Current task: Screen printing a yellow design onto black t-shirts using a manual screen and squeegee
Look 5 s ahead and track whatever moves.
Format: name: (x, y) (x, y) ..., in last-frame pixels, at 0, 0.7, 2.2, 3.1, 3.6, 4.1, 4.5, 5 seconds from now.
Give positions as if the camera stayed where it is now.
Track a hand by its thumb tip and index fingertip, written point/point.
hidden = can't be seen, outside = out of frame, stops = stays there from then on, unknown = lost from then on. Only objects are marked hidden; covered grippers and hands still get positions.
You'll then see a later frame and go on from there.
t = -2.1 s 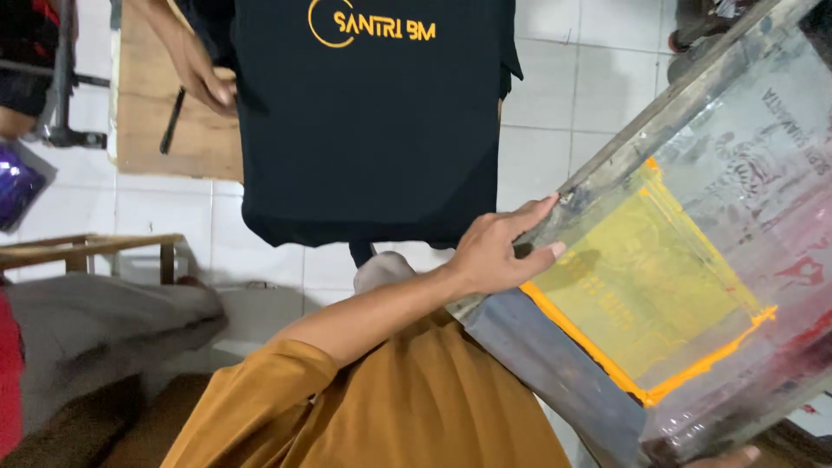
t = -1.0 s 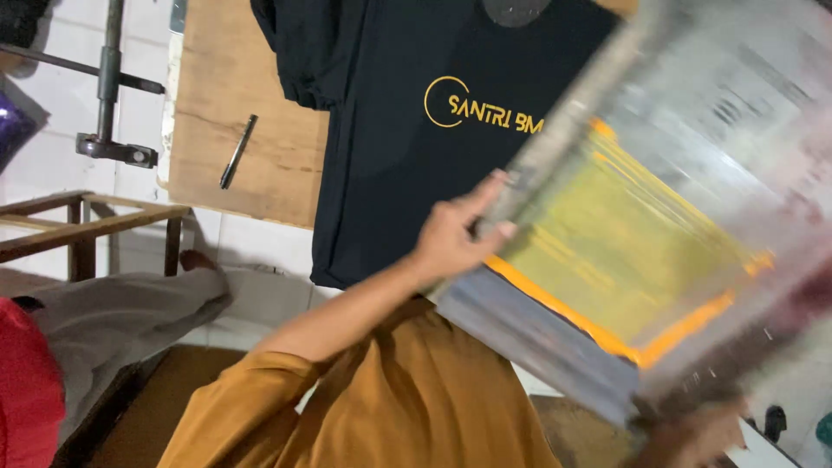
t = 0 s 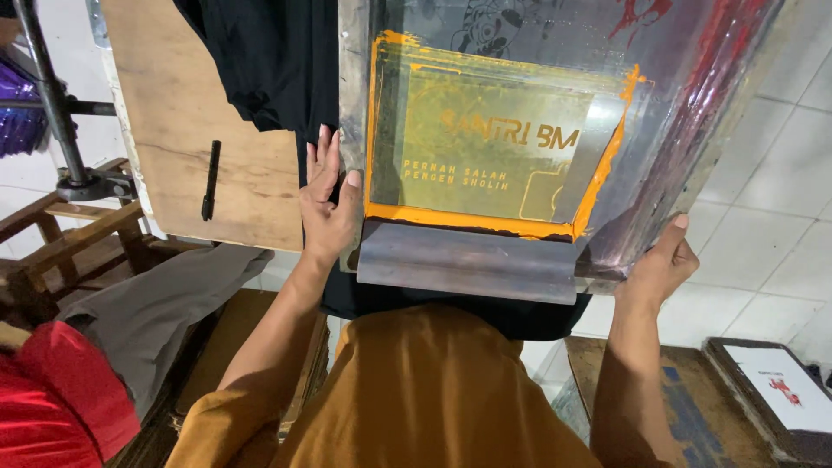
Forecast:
right hand: (684, 219)/(673, 265) (686, 221)/(670, 260) (684, 218)/(674, 232) (683, 216)/(677, 235) (684, 217)/(673, 233) (678, 201)/(666, 222) (680, 213)/(672, 229) (447, 310)/(459, 264)

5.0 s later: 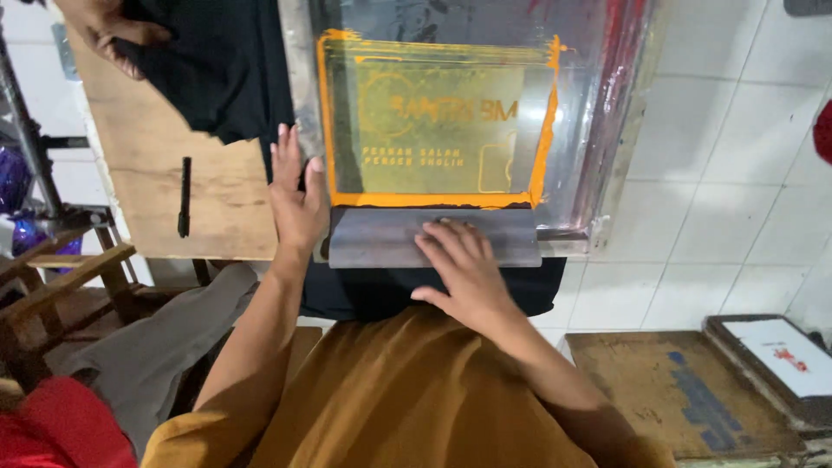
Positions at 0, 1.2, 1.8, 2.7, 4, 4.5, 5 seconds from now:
screen printing frame with yellow stencil: (465, 68) (444, 54) (444, 48) (457, 63) (667, 401) outside (728, 342)
gray metal squeegee: (434, 238) (437, 63) (432, 145) (424, 233) outside outside (543, 423)
left hand: (315, 161)/(294, 127) (301, 154)/(284, 120) (305, 151)/(286, 119) (308, 157)/(288, 123) (498, 346)/(512, 314) (530, 407)/(541, 352) (529, 369)/(538, 314)
right hand: (421, 277)/(427, 232) (449, 78)/(444, 60) (437, 153)/(421, 139) (423, 237)/(413, 225) unknown

